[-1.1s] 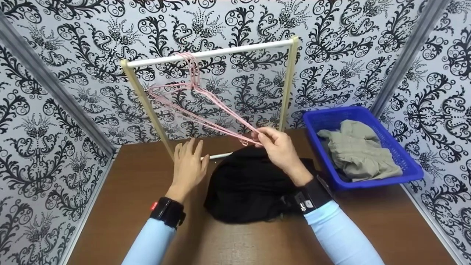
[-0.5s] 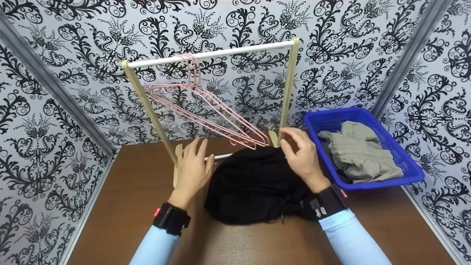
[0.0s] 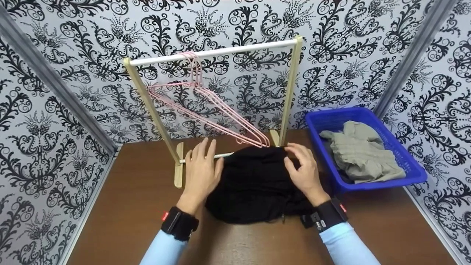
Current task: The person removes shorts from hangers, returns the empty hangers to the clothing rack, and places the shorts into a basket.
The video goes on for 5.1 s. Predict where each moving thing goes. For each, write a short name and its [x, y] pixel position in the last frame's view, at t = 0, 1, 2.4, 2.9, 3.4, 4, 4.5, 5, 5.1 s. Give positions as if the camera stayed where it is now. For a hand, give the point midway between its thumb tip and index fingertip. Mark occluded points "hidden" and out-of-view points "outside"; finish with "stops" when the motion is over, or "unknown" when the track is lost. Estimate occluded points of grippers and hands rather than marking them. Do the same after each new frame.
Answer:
black shorts: [259, 185] [259, 185] [265, 183] [267, 183] [271, 187] [274, 188] [276, 188] [281, 188] [281, 188]
left hand: [219, 151] [228, 166] [238, 179] [237, 179] [236, 179] [237, 180] [240, 180] [247, 180] [248, 180]
right hand: [287, 155] [283, 179] [267, 186] [268, 186] [276, 184] [287, 182] [294, 181] [304, 178] [306, 178]

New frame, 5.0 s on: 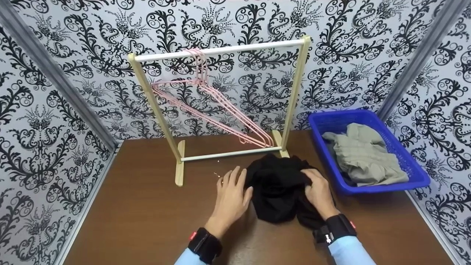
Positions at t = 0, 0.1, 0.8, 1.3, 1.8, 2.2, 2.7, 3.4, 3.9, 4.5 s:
black shorts: [286, 189] [286, 189] [293, 186] [296, 181] [305, 170] [318, 157] [339, 145] [363, 139] [362, 143] [351, 148]
left hand: [249, 180] [250, 180] [257, 179] [262, 178] [267, 174] [269, 171] [274, 167] [275, 168] [275, 170] [270, 171]
right hand: [307, 180] [309, 179] [316, 173] [322, 166] [336, 155] [348, 141] [371, 129] [402, 136] [396, 140] [367, 151]

